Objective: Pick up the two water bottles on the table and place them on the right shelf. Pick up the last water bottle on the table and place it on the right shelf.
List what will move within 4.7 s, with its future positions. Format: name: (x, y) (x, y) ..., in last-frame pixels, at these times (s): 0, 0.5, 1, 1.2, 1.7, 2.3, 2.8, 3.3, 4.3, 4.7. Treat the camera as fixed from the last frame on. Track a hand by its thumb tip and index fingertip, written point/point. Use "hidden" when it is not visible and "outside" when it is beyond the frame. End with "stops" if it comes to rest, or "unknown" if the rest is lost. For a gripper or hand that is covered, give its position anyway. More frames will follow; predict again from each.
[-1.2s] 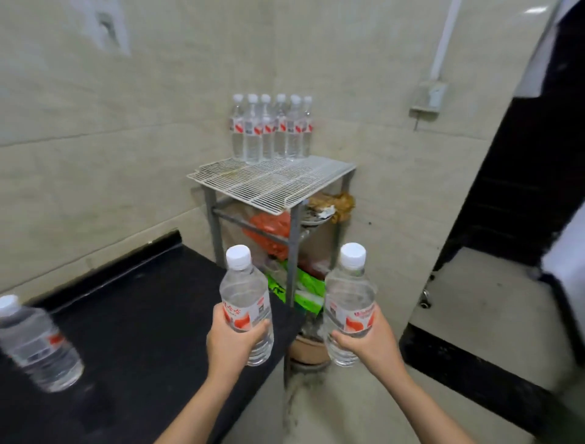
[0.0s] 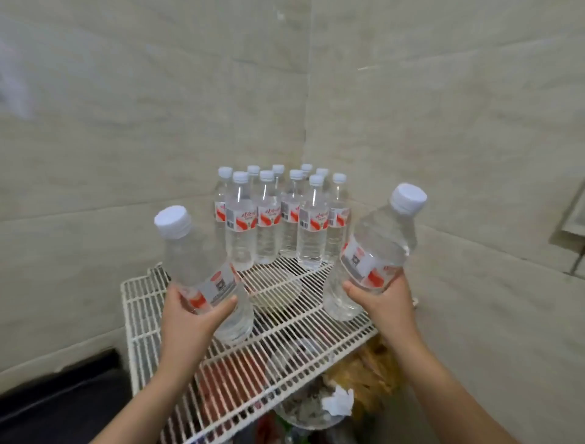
clear water bottle with red label: (206, 277) (195, 276) (249, 239) (259, 232) stops
clear water bottle with red label: (373, 256) (287, 230) (281, 230) (281, 229) (280, 230) (287, 228) stops
left hand: (238, 297)/(205, 265) (221, 289)/(192, 270) (268, 248)/(240, 238) (278, 237)/(251, 236) (279, 227)/(245, 236) (242, 255)/(199, 255) (39, 346)/outside unknown
right hand: (340, 289)/(362, 256) (274, 248)/(283, 230) (273, 261)/(286, 237) (278, 263)/(287, 240) (278, 265)/(286, 240) (280, 251)/(287, 217) (219, 296)/(200, 285) unknown

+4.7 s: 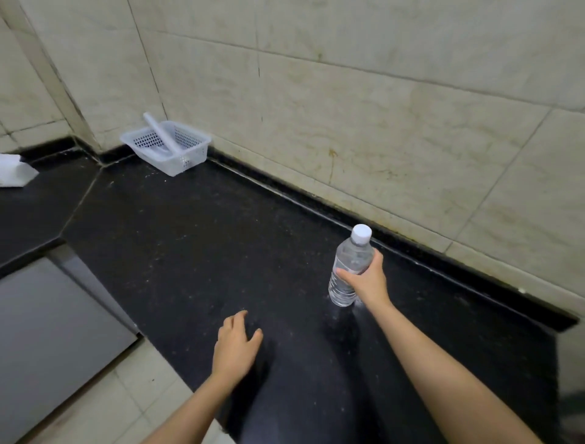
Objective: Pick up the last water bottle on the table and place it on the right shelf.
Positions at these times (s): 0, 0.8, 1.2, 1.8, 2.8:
clear water bottle with red label: (350, 266) (442, 435) hidden hidden hidden
left hand: (257, 326)/(243, 308) outside unknown
right hand: (336, 271)/(363, 248) outside/(461, 372) unknown

